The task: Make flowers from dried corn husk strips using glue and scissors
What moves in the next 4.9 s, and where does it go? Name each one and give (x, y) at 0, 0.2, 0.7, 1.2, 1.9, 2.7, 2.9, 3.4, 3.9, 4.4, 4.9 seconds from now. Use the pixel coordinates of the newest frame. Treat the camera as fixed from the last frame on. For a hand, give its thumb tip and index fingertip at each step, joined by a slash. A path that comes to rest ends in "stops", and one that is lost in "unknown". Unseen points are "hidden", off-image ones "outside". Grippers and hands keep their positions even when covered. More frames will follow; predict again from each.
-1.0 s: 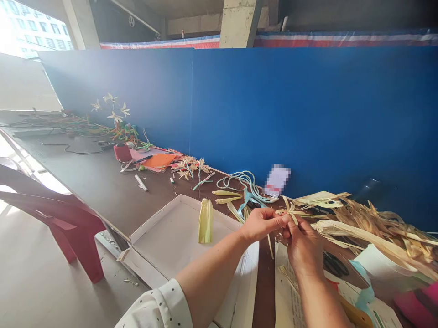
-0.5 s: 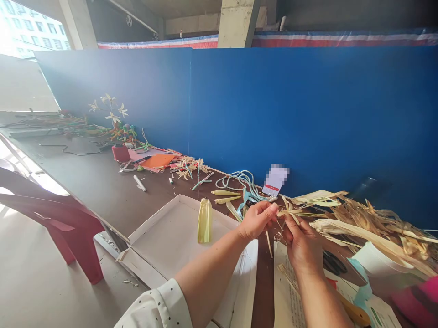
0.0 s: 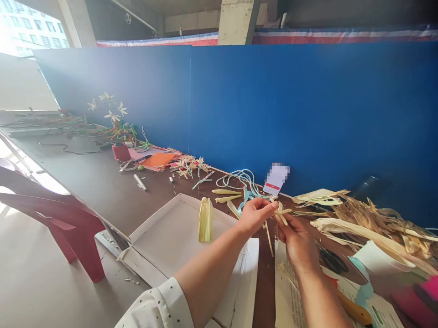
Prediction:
left hand: (278, 202)/(271, 211) (276, 203)/(268, 211) (275, 202)/(269, 211) (276, 202)/(268, 210) (280, 204)/(274, 206) (265, 194)/(274, 203) (277, 204)/(277, 209) (282, 212)/(279, 214) (285, 212)/(282, 212) (284, 211)/(281, 211) (283, 211)/(278, 210)
right hand: (277, 215)/(274, 216) (275, 215)/(273, 213) (277, 214)/(273, 213) (273, 216)/(270, 212) (274, 217)/(273, 213) (284, 215)/(281, 211) stops

